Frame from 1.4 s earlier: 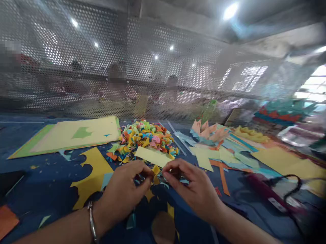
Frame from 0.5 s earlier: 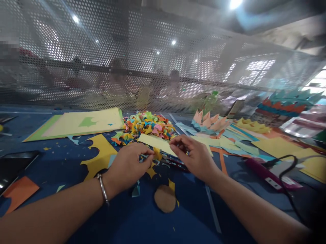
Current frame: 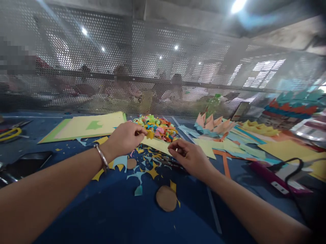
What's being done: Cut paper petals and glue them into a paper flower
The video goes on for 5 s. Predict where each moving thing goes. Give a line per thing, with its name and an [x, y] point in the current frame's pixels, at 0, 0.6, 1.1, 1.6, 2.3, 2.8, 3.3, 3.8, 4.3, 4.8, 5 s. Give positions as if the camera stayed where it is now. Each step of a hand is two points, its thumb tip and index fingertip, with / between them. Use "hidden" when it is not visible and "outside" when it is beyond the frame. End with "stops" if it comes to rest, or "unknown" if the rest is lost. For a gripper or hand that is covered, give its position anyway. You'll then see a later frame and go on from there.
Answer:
pale yellow paper strip: [157, 145] [157, 145] [162, 140] [160, 137] [162, 147] [146, 133] [138, 141] [140, 155] stops
golden yellow paper sheet with cutouts: [102, 163] [102, 163] [102, 163] [102, 163] [102, 163] [102, 163] [102, 163] [102, 163] [106, 160] [97, 149] [110, 139]
brown cardboard circle template: [166, 199] [166, 199] [166, 199] [166, 199] [166, 199] [166, 199] [168, 200] [169, 196] [169, 196] [168, 195] [164, 182]
bunch of dark pens: [174, 163] [174, 163] [174, 163] [174, 163] [184, 165] [201, 161] [201, 161] [201, 161] [201, 161] [201, 161] hidden
left hand: [144, 135]/[146, 136] [148, 131]/[152, 126] [152, 132]/[152, 134] [146, 126]/[150, 127] [155, 129]/[153, 130] [146, 131]/[142, 112] [138, 140]/[133, 116] [126, 140]/[129, 136] [110, 153]/[112, 143] [101, 139]/[99, 137] [109, 128]/[108, 124]
right hand: [172, 151]/[171, 152] [174, 147]/[175, 149] [178, 143]/[178, 144] [170, 147]/[166, 146] [169, 148]/[172, 151] [165, 175]/[164, 174] [167, 201]/[166, 188] [168, 199]/[172, 186] [166, 197]/[171, 187] [166, 195]/[173, 186] [162, 182]/[172, 176]

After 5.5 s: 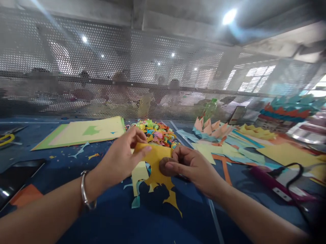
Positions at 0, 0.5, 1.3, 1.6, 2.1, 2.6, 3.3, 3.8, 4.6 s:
golden yellow paper sheet with cutouts: [157, 161] [165, 148] [146, 147] [146, 148] [149, 147] [151, 146] [152, 147] [151, 147] [160, 148]
brown cardboard circle template: [167, 167] [177, 156] [161, 157] [163, 159] [161, 160] [160, 162] [161, 162] [160, 162] [162, 166]
left hand: [150, 147]/[146, 144] [160, 172]/[154, 173] [159, 156]/[156, 165] [156, 155]/[159, 160] [160, 160]/[161, 168] [158, 156]/[163, 156] [167, 165]/[166, 159] [163, 164]/[162, 158] [166, 167]/[162, 167]
right hand: [167, 164]/[178, 164] [177, 150]/[186, 153] [165, 164]/[171, 149] [164, 168]/[167, 152] [162, 170]/[166, 153] [161, 174]/[163, 155] [163, 171]/[166, 157] [162, 173]/[166, 155] [170, 161]/[171, 143]

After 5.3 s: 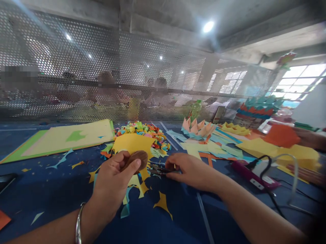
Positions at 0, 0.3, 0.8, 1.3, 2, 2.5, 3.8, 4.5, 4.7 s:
golden yellow paper sheet with cutouts: [133, 147] [134, 146] [136, 148] [124, 141] [142, 146] [142, 146] [140, 143] [149, 141] [150, 141]
brown cardboard circle template: [138, 161] [138, 160] [138, 161] [136, 150] [152, 158] [152, 158] [152, 156] [149, 155] [149, 156]
small black thread snips: [160, 169] [162, 171] [160, 157] [158, 152] [160, 150] stops
left hand: [142, 159]/[138, 159] [142, 160]/[138, 160] [143, 159]/[139, 156] [142, 150]/[136, 147] [156, 156]/[153, 150] [156, 156]/[152, 151] [156, 154]/[152, 149] [154, 154]/[151, 147] [153, 154]/[148, 147]
right hand: [170, 173]/[169, 170] [169, 176]/[166, 172] [168, 161]/[169, 164] [163, 151]/[165, 162] [162, 150]/[166, 164] [162, 151]/[166, 164] [164, 149]/[170, 165] stops

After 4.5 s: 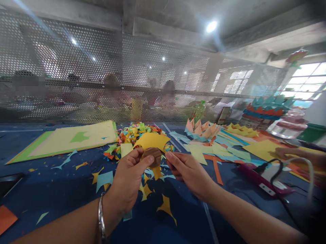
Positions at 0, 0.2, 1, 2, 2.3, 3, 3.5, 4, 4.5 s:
golden yellow paper sheet with cutouts: [152, 143] [153, 143] [155, 143] [160, 145] [160, 140] [159, 141] [157, 144] [162, 144] [167, 148]
brown cardboard circle template: [152, 157] [152, 158] [151, 159] [152, 160] [152, 160] [151, 164] [150, 166] [151, 166] [157, 167]
small black thread snips: [164, 155] [164, 155] [164, 157] [164, 159] [163, 158] [163, 162] [164, 163] [163, 155] [169, 158]
left hand: [157, 157]/[155, 149] [156, 156]/[151, 148] [155, 158]/[150, 150] [157, 159]/[148, 146] [156, 161]/[150, 144] [156, 165]/[152, 145] [156, 167]/[151, 144] [154, 171]/[156, 148] [163, 170]/[159, 154]
right hand: [165, 153]/[174, 168] [166, 153]/[175, 169] [166, 155]/[175, 171] [165, 155]/[174, 170] [166, 156]/[177, 170] [165, 159]/[172, 173] [164, 162]/[176, 174] [165, 157]/[177, 170] [163, 165]/[169, 170]

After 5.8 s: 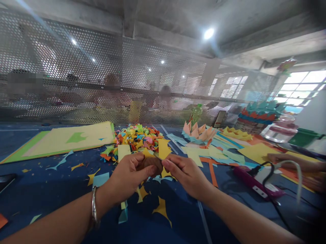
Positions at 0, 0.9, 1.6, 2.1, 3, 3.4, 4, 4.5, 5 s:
right hand: [164, 161]/[170, 174] [158, 170]/[163, 169] [159, 167]/[164, 173] [162, 162]/[167, 170] [165, 159]/[171, 174] [165, 160]/[174, 174] stops

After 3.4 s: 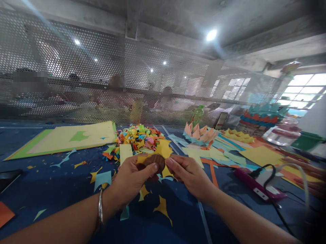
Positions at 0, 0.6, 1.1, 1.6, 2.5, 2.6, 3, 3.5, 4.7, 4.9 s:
small black thread snips: [166, 162] [165, 161] [164, 161] [164, 161] [162, 163] [162, 163] [162, 164] [161, 167] stops
left hand: [161, 165]/[164, 169] [161, 164]/[161, 171] [158, 166]/[159, 174] [157, 167]/[161, 169] [154, 171]/[154, 174] [153, 171]/[153, 174] [153, 172]/[153, 175] [152, 175]/[152, 178] [150, 176]/[152, 179] [149, 176]/[157, 180]
right hand: [166, 160]/[176, 174] [166, 160]/[177, 175] [166, 160]/[176, 175] [165, 161]/[177, 174] [165, 162]/[177, 175] [164, 163]/[177, 174] [163, 164]/[177, 175] stops

